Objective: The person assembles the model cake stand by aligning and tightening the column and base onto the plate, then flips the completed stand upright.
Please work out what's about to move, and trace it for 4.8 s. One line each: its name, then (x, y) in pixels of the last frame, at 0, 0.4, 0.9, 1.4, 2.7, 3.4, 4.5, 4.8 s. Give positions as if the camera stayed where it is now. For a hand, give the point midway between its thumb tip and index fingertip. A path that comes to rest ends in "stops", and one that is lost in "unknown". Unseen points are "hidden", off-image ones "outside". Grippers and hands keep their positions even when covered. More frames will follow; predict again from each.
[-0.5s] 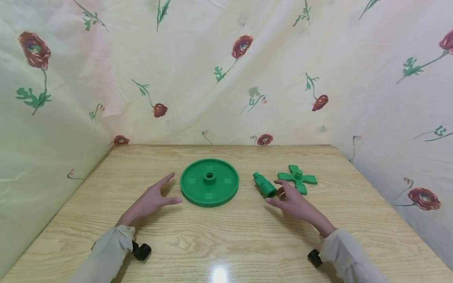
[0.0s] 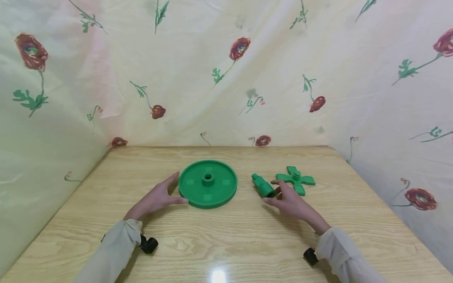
green cylindrical column: (263, 187) (263, 187) (263, 186) (263, 186) (249, 178) (232, 171) (210, 167) (209, 170)
right hand: (275, 191) (274, 190) (273, 190) (275, 191) (256, 175) (239, 166) (217, 160) (216, 161)

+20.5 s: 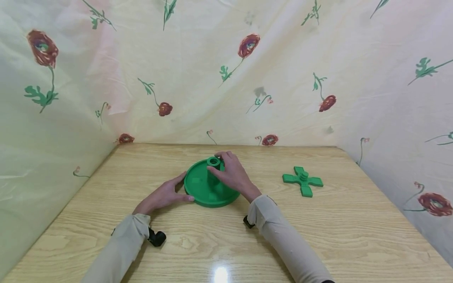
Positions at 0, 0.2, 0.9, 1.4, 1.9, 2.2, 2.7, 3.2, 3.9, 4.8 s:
right hand: (219, 161) (220, 161) (220, 162) (220, 162) (234, 162) (251, 162) (277, 165) (298, 168) (322, 172) (326, 181)

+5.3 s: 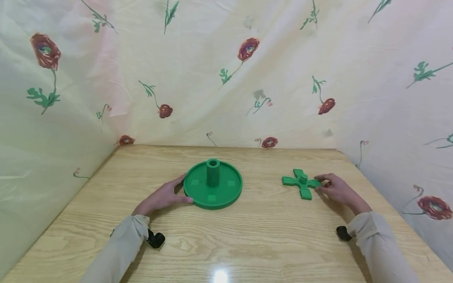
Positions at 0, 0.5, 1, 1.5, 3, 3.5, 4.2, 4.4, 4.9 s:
green cross-shaped base: (302, 182) (302, 182) (298, 182) (292, 177) (265, 167) (258, 164) (245, 164) (240, 166) (238, 163)
right hand: (323, 184) (322, 187) (319, 186) (314, 180) (288, 172) (281, 171) (267, 173) (264, 173) (262, 167)

